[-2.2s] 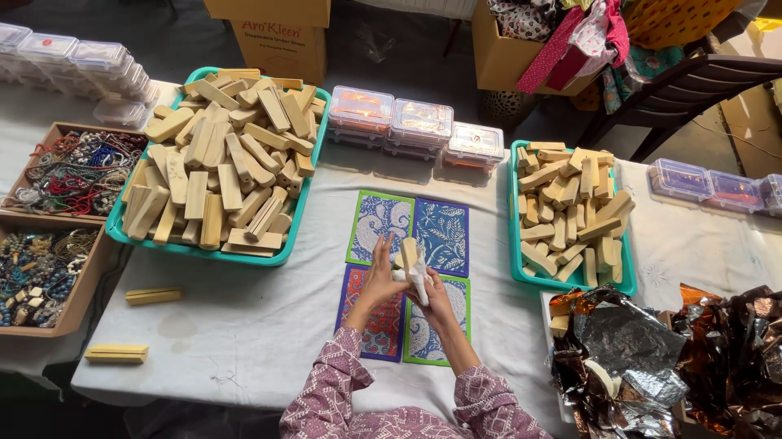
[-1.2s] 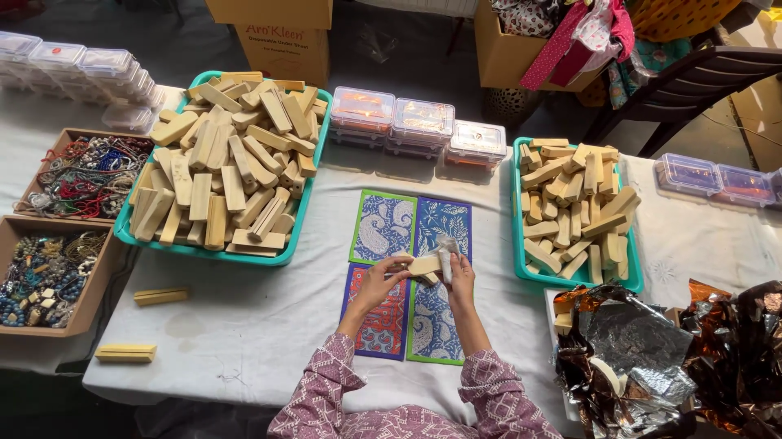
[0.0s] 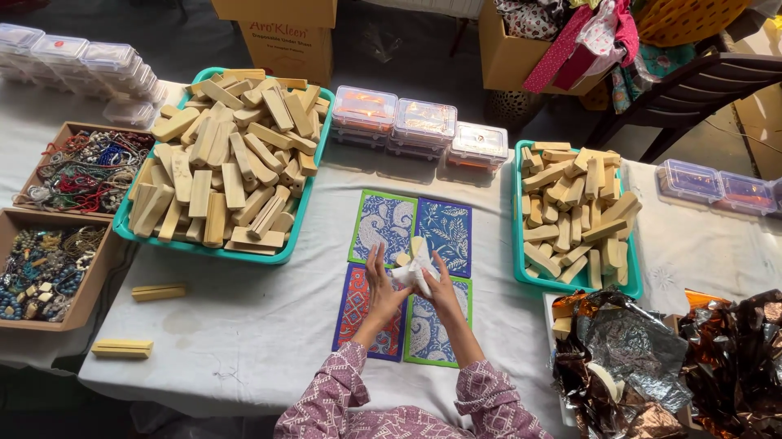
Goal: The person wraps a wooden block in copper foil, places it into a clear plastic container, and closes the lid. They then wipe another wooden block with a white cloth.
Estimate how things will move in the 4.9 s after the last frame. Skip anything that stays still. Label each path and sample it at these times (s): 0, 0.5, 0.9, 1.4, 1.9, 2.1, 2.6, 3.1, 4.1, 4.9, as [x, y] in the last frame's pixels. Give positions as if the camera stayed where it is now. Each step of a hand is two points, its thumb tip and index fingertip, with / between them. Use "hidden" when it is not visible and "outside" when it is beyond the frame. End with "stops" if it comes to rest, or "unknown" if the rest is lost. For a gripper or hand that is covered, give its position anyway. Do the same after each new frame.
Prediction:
white cloth: [415, 273] [423, 269] [446, 254] [444, 254] [428, 277] [446, 265] [417, 273] [448, 262] [440, 268] [446, 252]
pale wooden block: [419, 251] [407, 278] [430, 278] [431, 274] [405, 265] [425, 275] [411, 267] [418, 271] [393, 261] [393, 261]
pale wooden block: [404, 260] [404, 260] [404, 260] [404, 260] [404, 260] [404, 260] hidden hidden [421, 285] [433, 286]
left hand: [420, 292]/[389, 244] [411, 287]/[404, 270] [424, 296]/[417, 282] [430, 293]/[420, 272] [409, 277]/[376, 244] [410, 279]/[408, 267] [420, 297]/[390, 250] [400, 269]/[392, 257] [425, 292]/[422, 276] [434, 301]/[428, 278]
right hand: [428, 269]/[436, 255] [427, 266]/[422, 261] [453, 253]/[448, 251] [452, 255]/[451, 247] [433, 267]/[424, 264] [453, 261]/[444, 258] [423, 272]/[418, 264] [451, 262]/[449, 257] [442, 267]/[443, 269] [450, 253]/[449, 248]

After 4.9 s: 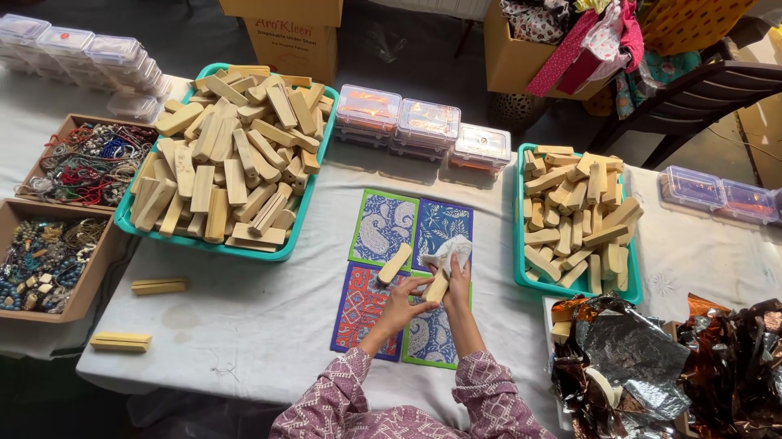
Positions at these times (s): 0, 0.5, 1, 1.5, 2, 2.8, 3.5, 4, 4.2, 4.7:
white cloth: [450, 254] [424, 271] [452, 247] [431, 266] [442, 267] [422, 271] [453, 257] [430, 274] [438, 274] [519, 245]
pale wooden block: [437, 287] [413, 260] [429, 267] [431, 285] [422, 273] [417, 268] [443, 282] [423, 267] [419, 270] [433, 282]
left hand: [436, 302]/[432, 279] [423, 289]/[401, 242] [422, 275]/[417, 276] [430, 299]/[414, 259] [420, 282]/[408, 250] [428, 287]/[400, 257] [429, 288]/[430, 279] [426, 290]/[405, 258] [425, 286]/[406, 253] [418, 289]/[410, 280]
right hand: [454, 255]/[452, 250] [427, 272]/[422, 266] [459, 254]/[448, 249] [442, 266]/[435, 262] [442, 264]/[433, 265] [434, 277]/[426, 267] [467, 260]/[458, 255] [438, 274]/[428, 271] [439, 274]/[430, 273] [524, 248]/[537, 239]

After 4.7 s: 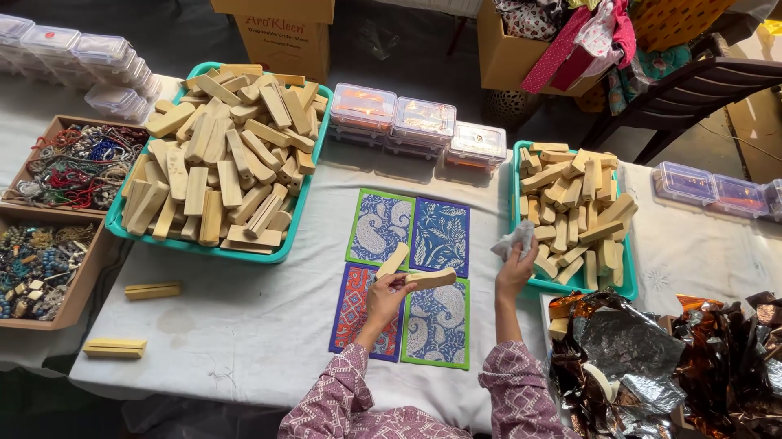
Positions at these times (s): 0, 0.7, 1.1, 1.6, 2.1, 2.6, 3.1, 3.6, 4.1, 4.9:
white cloth: [514, 240] [544, 247] stops
pale wooden block: [392, 261] [392, 261] [393, 258] [391, 258] [408, 272] [393, 283] [408, 264] [406, 268] [405, 268] [420, 280]
pale wooden block: [430, 279] [421, 267] [423, 265] [433, 271] [423, 273] [414, 287] [417, 265] [416, 269] [416, 270] [420, 275]
left hand: [416, 286]/[407, 277] [410, 287]/[399, 276] [393, 278]/[390, 262] [383, 267]/[382, 254] [396, 273]/[402, 265] [404, 282]/[382, 281] [413, 269]/[404, 249] [415, 279]/[397, 251] [414, 278]/[390, 255] [409, 285]/[418, 258]
right hand: [519, 243]/[532, 233] [423, 264]/[438, 256] [418, 277]/[435, 259] [434, 271]/[433, 265] [428, 273]/[424, 267] [414, 281]/[408, 277] [421, 265]/[419, 254] [419, 267]/[416, 257] [417, 267]/[416, 258] [425, 286]/[422, 268]

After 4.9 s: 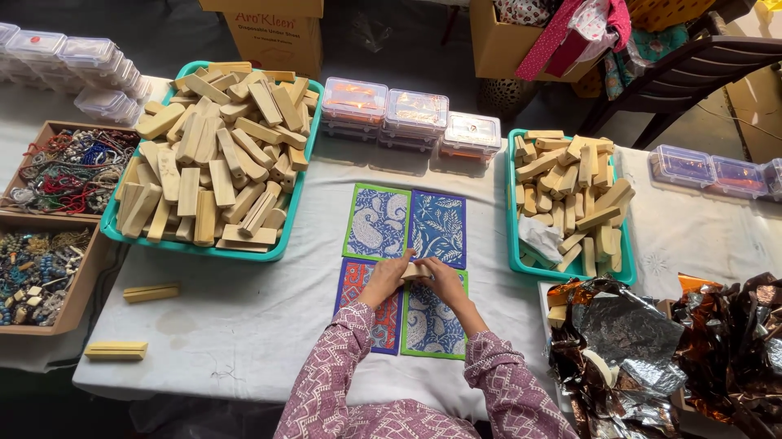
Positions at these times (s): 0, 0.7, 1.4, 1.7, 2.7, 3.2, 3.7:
copper and silver foil sheet: [627, 330] [627, 330] [634, 335] [635, 338] [640, 335] [638, 327] [666, 265]
left hand: [405, 279]/[413, 251] [392, 270]/[403, 251] [379, 278]/[361, 258] [373, 282]/[359, 267] [369, 284]/[362, 273] [368, 284]/[362, 273] [365, 278]/[360, 269]
right hand: [420, 280]/[416, 261] [421, 272]/[417, 251] [589, 280]/[619, 279] [572, 299]/[596, 295] [630, 309]/[629, 306] [665, 291]/[674, 294] [627, 240]/[632, 238]

